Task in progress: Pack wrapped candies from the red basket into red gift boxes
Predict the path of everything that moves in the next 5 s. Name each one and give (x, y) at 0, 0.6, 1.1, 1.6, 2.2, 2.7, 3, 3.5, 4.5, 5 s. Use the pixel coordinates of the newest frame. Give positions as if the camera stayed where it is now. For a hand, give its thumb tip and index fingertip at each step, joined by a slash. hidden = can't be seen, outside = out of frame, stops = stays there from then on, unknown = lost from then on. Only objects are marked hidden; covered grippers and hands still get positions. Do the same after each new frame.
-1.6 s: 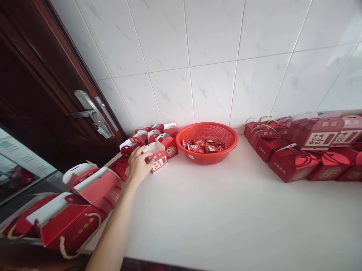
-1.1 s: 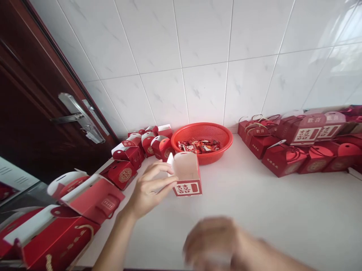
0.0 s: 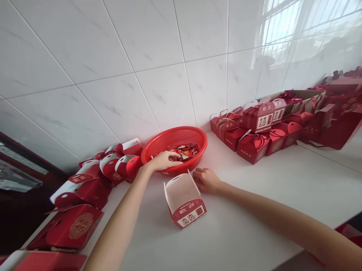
bunch of red and yellow wrapped candies: hidden hidden hidden hidden (178, 144) (181, 137) (185, 132) (185, 132) (177, 144) (178, 141)
left hand: (182, 164)/(181, 158) (186, 162)/(189, 153) (183, 150)/(182, 148) (179, 148)/(179, 145) (175, 145)/(175, 141) (172, 143)/(172, 142) (171, 142)/(170, 140) (174, 147)/(175, 145) (171, 140)/(172, 146) (173, 142)/(167, 153)
right hand: (194, 181)/(195, 182) (195, 179)/(194, 181) (195, 179)/(195, 181) (185, 141)/(183, 142) (180, 139)/(179, 140) (184, 129)/(189, 135) (189, 125)/(193, 131) (188, 126)/(193, 131) (173, 142)/(181, 142) (178, 134)/(182, 136)

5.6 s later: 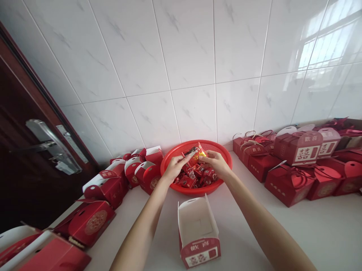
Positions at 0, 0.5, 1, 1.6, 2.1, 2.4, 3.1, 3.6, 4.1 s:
bunch of red and yellow wrapped candies: (198, 154) (199, 154) (199, 155) (202, 155) (211, 154) (210, 154) (207, 157) stops
left hand: (193, 156)/(189, 165) (195, 160)/(191, 165) (197, 162)/(194, 166) (199, 166)/(196, 167) (191, 161)/(193, 156) (192, 165)/(190, 152) (189, 166)/(190, 156) (193, 159)/(189, 156) (199, 155)/(196, 156)
right hand: (198, 157)/(201, 157) (200, 155)/(203, 155) (200, 153)/(201, 154) (202, 152)/(203, 153) (210, 147)/(211, 150) (209, 149)/(210, 151) (205, 154)/(208, 153) (200, 159)/(205, 158) (197, 160)/(202, 157)

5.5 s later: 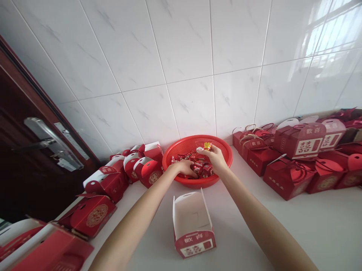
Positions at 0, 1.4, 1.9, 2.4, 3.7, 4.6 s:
left hand: (195, 178)/(194, 170) (192, 173)/(195, 169) (189, 156)/(189, 153) (186, 155)/(187, 153) (190, 155)/(191, 154) (195, 156)/(193, 147)

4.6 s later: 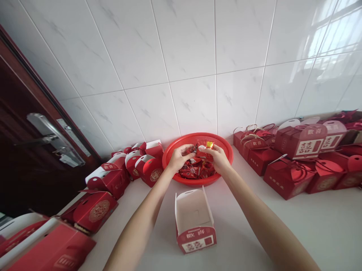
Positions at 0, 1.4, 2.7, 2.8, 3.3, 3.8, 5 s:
left hand: (197, 154)/(195, 146) (197, 172)/(193, 175) (194, 161)/(195, 166) (193, 160)/(194, 164) (189, 150)/(190, 144) (187, 148)/(184, 140) (192, 163)/(196, 160)

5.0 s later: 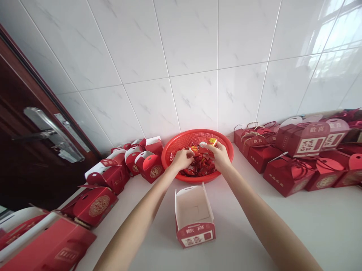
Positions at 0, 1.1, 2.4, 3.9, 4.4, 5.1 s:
bunch of red and yellow wrapped candies: (209, 145) (210, 145) (204, 148) (209, 144) (210, 145) (209, 133)
red and white wrapped candy: hidden hidden (194, 147) (203, 144) (203, 145) (202, 138)
small orange-red wrapped candy: hidden hidden hidden hidden (203, 156) (185, 185)
left hand: (192, 159)/(196, 157) (194, 153)/(195, 150) (191, 143)/(189, 143) (195, 174)/(197, 174) (200, 165)/(203, 166) (184, 183)/(192, 171)
right hand: (202, 143)/(205, 142) (203, 144)/(206, 142) (196, 151)/(200, 147) (202, 144)/(207, 143) (203, 144)/(207, 143) (203, 135)/(205, 131)

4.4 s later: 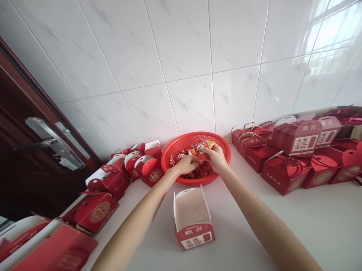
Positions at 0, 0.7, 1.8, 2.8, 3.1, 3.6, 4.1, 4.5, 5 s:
red gift box with white interior and label: (193, 217) (193, 217) (193, 217) (193, 218) (190, 216) (192, 213) (190, 210) (196, 212) (200, 215)
bunch of red and yellow wrapped candies: (206, 147) (203, 136) (189, 162) (177, 179) (180, 194) (184, 203) (189, 208) (189, 208) hidden
red and white wrapped candy: (200, 147) (197, 140) (179, 194) (188, 217) hidden hidden hidden hidden hidden
small orange-red wrapped candy: (200, 158) (182, 187) (194, 220) (194, 220) hidden hidden hidden hidden hidden
left hand: (198, 167)/(201, 167) (181, 186)/(189, 173) (180, 197)/(183, 190) (175, 201)/(174, 199) (175, 192)/(178, 188) (176, 190)/(176, 189) (177, 189)/(177, 191) (193, 215)/(195, 190) (198, 213)/(196, 208)
right hand: (199, 147)/(204, 145) (197, 138)/(201, 134) (189, 175)/(197, 166) (183, 179)/(187, 177) (183, 191)/(182, 191) (191, 196)/(183, 194) (200, 189)/(187, 188) (201, 195)/(193, 188) (199, 200)/(196, 197)

